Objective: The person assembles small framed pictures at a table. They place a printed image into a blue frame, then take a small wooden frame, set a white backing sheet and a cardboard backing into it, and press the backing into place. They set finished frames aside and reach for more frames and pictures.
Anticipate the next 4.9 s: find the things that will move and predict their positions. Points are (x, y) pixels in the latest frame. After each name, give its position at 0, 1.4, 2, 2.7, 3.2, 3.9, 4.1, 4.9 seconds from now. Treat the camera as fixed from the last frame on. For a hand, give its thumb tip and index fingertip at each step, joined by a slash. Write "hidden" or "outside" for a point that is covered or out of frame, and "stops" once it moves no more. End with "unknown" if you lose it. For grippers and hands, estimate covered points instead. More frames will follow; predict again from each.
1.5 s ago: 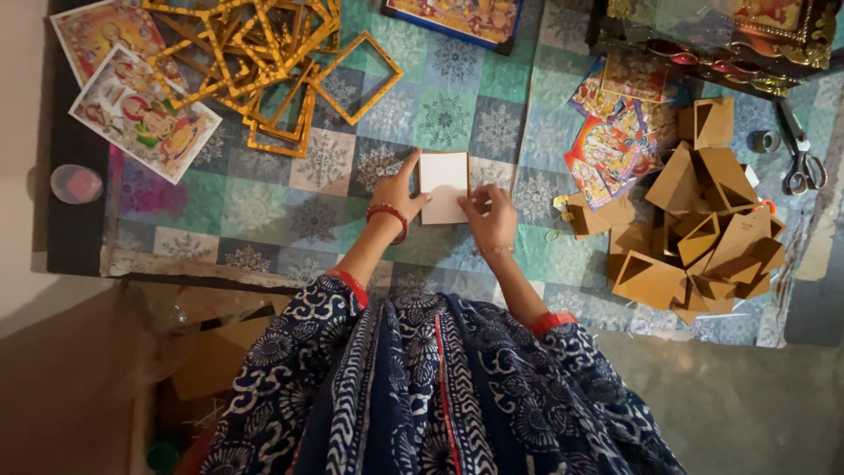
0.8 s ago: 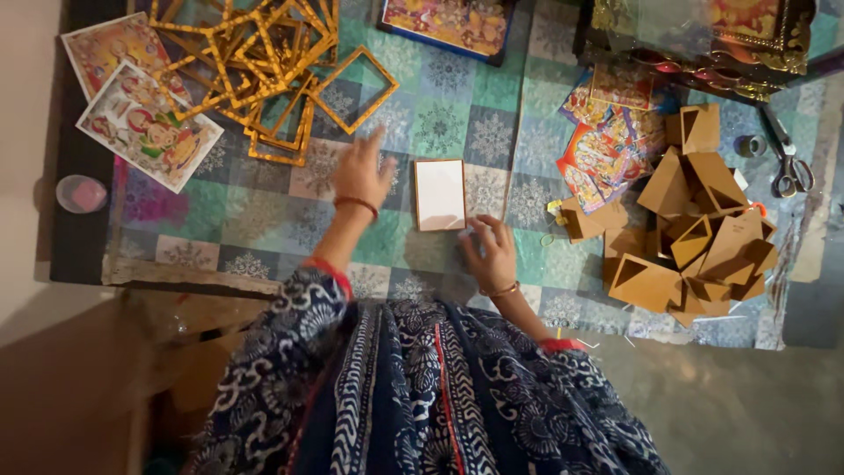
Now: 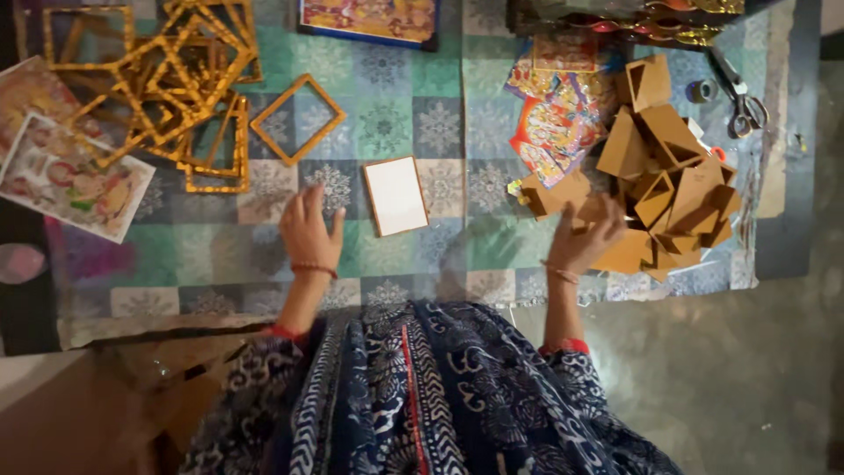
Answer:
brown cardboard backing with stand: (555, 194) (409, 198) (405, 196) stops
left hand: (342, 209)/(323, 182) (375, 175)/(373, 152) (377, 178)/(373, 155) (376, 180)/(374, 157) (376, 173)/(380, 161) (368, 169)/(383, 166) (370, 169)/(383, 165) (379, 165)/(378, 151)
right hand: (564, 206)/(595, 198) (425, 227)/(417, 217) (428, 225)/(413, 215) (423, 223)/(406, 215) (424, 223)/(407, 216) (429, 225)/(408, 219) (428, 224)/(408, 219) (438, 207)/(436, 192)

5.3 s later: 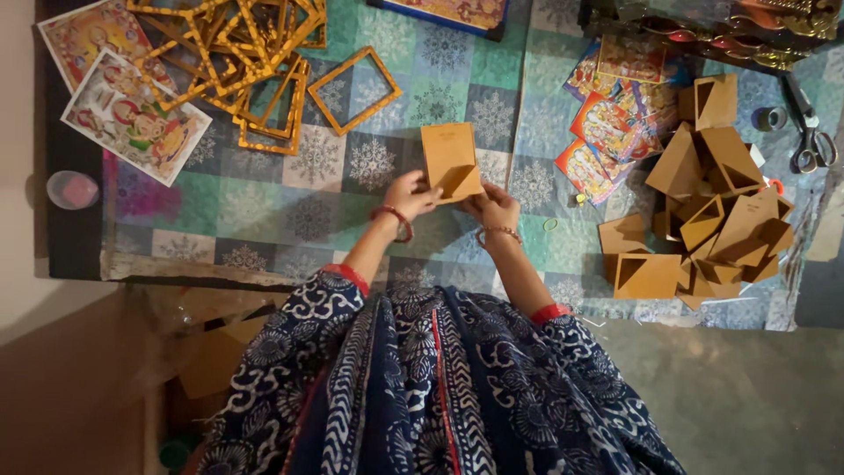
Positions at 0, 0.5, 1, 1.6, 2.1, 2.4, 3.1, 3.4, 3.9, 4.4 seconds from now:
small gold frame: (451, 162) (443, 162) (443, 157) (443, 156) (441, 156) (443, 158) (441, 171) (434, 183) (441, 142) (448, 114)
brown cardboard backing with stand: (451, 162) (443, 161) (443, 155) (443, 154) (441, 153) (443, 157) (441, 171) (434, 183) (443, 134) hidden
left hand: (443, 183)/(439, 170) (441, 187)/(438, 181) (440, 184)/(434, 173) (441, 183)/(436, 175) (425, 177)/(429, 177) (426, 182)/(427, 179) (433, 158)/(422, 150) (431, 151)/(422, 144) (438, 130)/(426, 123) (424, 103)/(416, 76)
right hand: (474, 183)/(473, 174) (467, 187)/(467, 177) (454, 189)/(458, 180) (450, 184)/(454, 179) (463, 182)/(456, 181) (468, 162)/(467, 158) (460, 145)/(463, 138) (449, 157)/(455, 149) (431, 178)/(447, 142) (469, 133)/(479, 118)

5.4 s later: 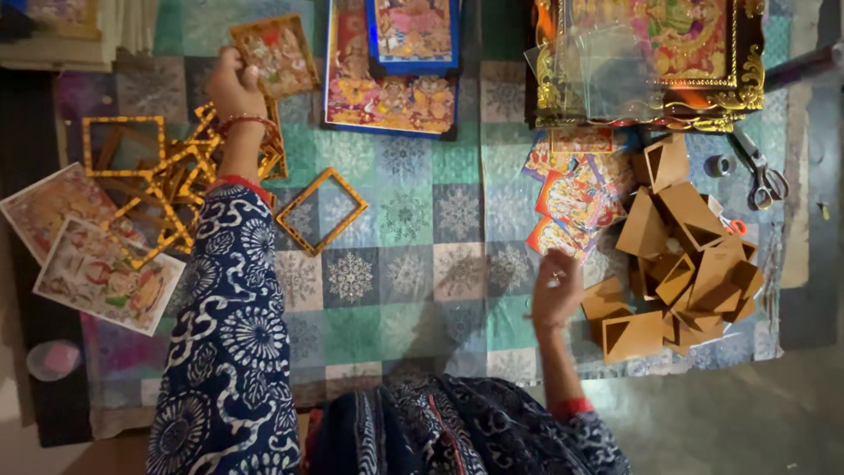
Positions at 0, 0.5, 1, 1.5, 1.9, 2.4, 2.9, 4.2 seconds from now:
small gold frame: (320, 211) (320, 211) (339, 211) (414, 265) (396, 255) (425, 270) stops
left hand: (253, 54)/(244, 43) (287, 140)/(273, 119) (363, 227)/(329, 183) (396, 253)/(405, 232) (387, 250)/(381, 227) (406, 273)/(397, 251) stops
right hand: (549, 260)/(553, 251) (544, 208)/(568, 187) (451, 260)/(458, 240) (493, 274)/(501, 257) (557, 204)/(580, 186) (539, 123)/(570, 84) (547, 129)/(595, 73) (557, 120)/(560, 112)

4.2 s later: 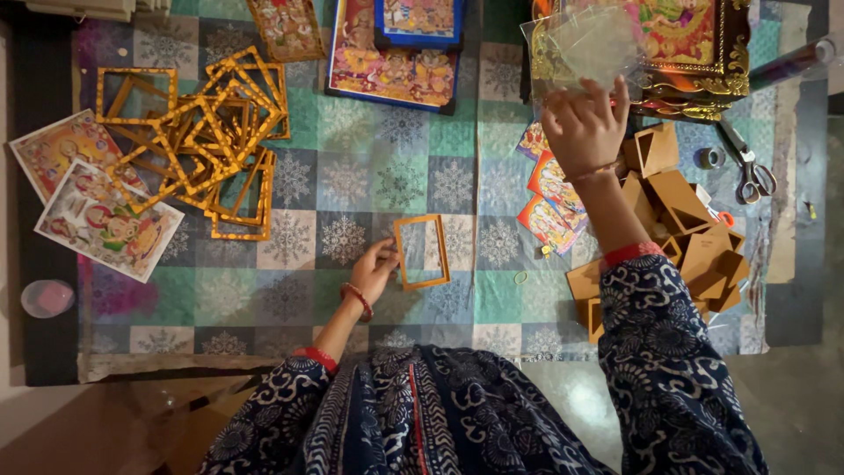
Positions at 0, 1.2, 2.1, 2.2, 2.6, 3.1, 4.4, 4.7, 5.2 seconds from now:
small gold frame: (422, 252) (422, 245) (422, 245) (422, 245) (419, 241) (421, 238) stops
clear plastic pane: (593, 82) (469, 213) (427, 249) (427, 246) (422, 238) (423, 235) (422, 226) stops
left hand: (400, 251)/(396, 234) (400, 225)/(409, 213) (414, 258)/(410, 239) (412, 259)/(406, 237) (404, 256)/(396, 234) (409, 255)/(400, 236) stops
right hand: (554, 105)/(557, 97) (495, 201)/(487, 195) (452, 257)/(451, 243) (450, 254)/(450, 240) (446, 249)/(446, 236) (447, 250)/(450, 239) (446, 262)/(451, 237) (448, 261)/(451, 237) (448, 258)/(445, 241)

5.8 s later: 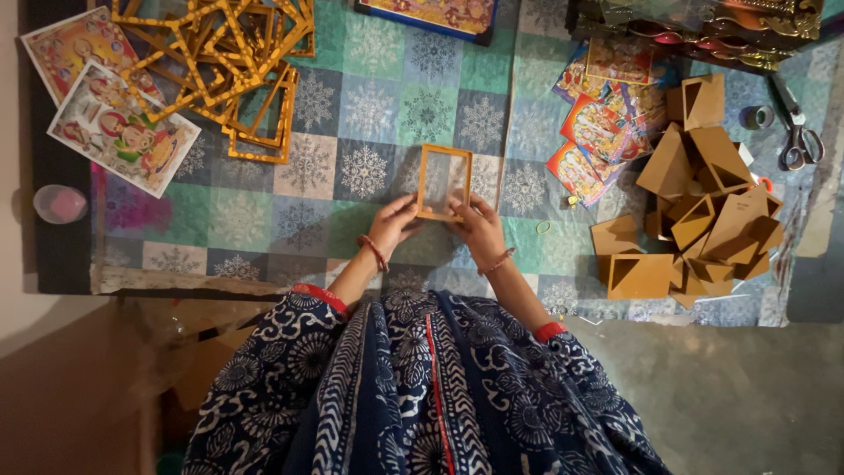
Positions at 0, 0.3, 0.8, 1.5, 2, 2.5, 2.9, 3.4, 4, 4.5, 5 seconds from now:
right hand: (458, 201)/(457, 191) (455, 199)/(456, 189) (454, 199)/(457, 187) (455, 195)/(457, 190) (457, 215)/(460, 192) (454, 220)/(458, 189) (459, 213)/(460, 188) (459, 215)/(460, 191) (462, 215)/(464, 191) (458, 214)/(460, 191) (456, 208)/(459, 191)

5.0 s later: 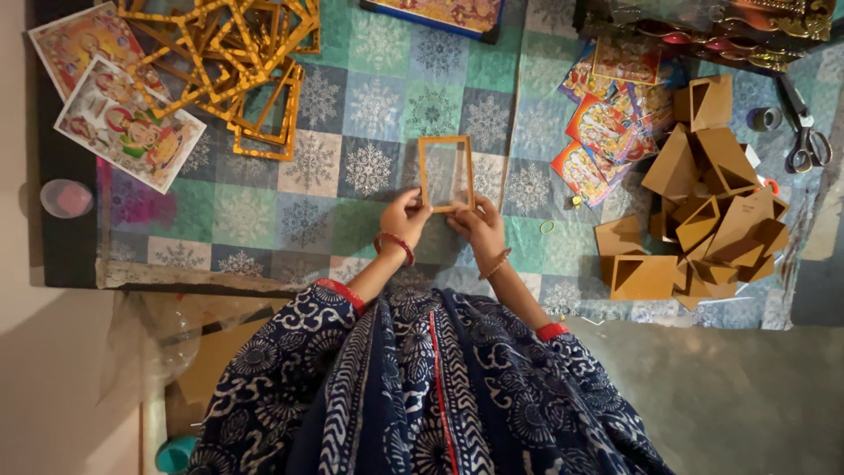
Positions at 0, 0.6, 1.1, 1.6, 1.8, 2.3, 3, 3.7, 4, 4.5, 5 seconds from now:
small gold frame: (446, 173) (447, 178) (436, 179) (432, 178) (430, 179) (426, 182) (433, 180) (447, 180) stops
clear plastic pane: (446, 173) (447, 178) (436, 179) (432, 178) (430, 179) (425, 182) (432, 179) hidden hidden hidden hidden
orange-bordered deity print with white back: (601, 125) (601, 125) (601, 125) (601, 125) (601, 125) (594, 119) (608, 111) (446, 191) (445, 187) (449, 184) (447, 180)
left hand: (435, 201)/(423, 182) (429, 204)/(419, 182) (416, 207)/(408, 188) (411, 202)/(403, 187) (410, 199)/(403, 188) (404, 203)/(396, 196) (406, 193)/(403, 188) (437, 193)/(427, 176) (428, 196)/(416, 171) (430, 201)/(424, 176) (436, 216)/(432, 181)
right hand: (460, 206)/(462, 189) (462, 202)/(475, 195) (495, 212)/(517, 201) (563, 211)/(607, 196) (556, 174)/(601, 148) (547, 128)/(613, 97) (589, 99)/(609, 101) (455, 192)/(466, 174) (464, 192)/(472, 184) (472, 186)/(483, 184) (470, 183)/(483, 182)

